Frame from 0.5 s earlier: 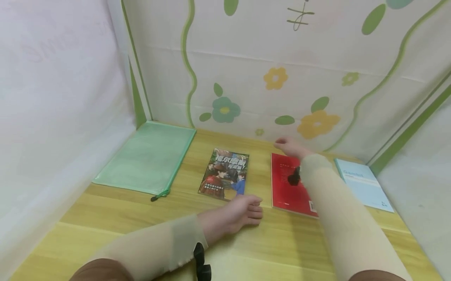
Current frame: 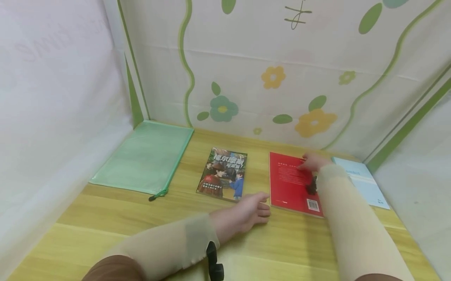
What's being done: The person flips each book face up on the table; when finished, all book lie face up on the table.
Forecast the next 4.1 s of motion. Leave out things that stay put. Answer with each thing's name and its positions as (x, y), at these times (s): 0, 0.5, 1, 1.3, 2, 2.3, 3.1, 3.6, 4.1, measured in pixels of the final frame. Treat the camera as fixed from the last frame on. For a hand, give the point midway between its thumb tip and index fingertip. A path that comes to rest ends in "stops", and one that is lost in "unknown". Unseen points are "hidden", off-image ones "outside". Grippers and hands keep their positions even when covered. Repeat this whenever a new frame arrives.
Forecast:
left hand: (269, 200) (272, 198) (269, 196) (268, 195) (275, 198) (278, 200) (281, 203) (278, 202) (275, 204)
right hand: (301, 164) (304, 167) (303, 167) (303, 167) (303, 167) (303, 168) (305, 164) (310, 157) (313, 156)

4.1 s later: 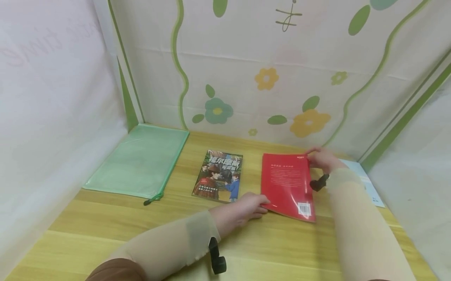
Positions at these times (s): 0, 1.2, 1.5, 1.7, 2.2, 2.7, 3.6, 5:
red book: (287, 184) (284, 180) (285, 177) (287, 175) (288, 168) (287, 163) (284, 165) (283, 172)
left hand: (270, 204) (259, 201) (260, 205) (261, 200) (261, 189) (259, 185) (262, 191) (270, 207)
right hand: (308, 156) (305, 150) (305, 148) (305, 146) (307, 141) stops

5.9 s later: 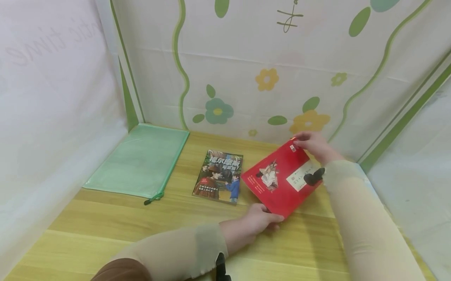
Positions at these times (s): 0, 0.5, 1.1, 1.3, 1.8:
red book: (283, 178) (285, 182) (286, 187) (284, 188) (282, 190)
left hand: (284, 217) (294, 222) (304, 228) (302, 228) (303, 224)
right hand: (295, 139) (291, 142) (281, 147) (277, 149) (266, 154)

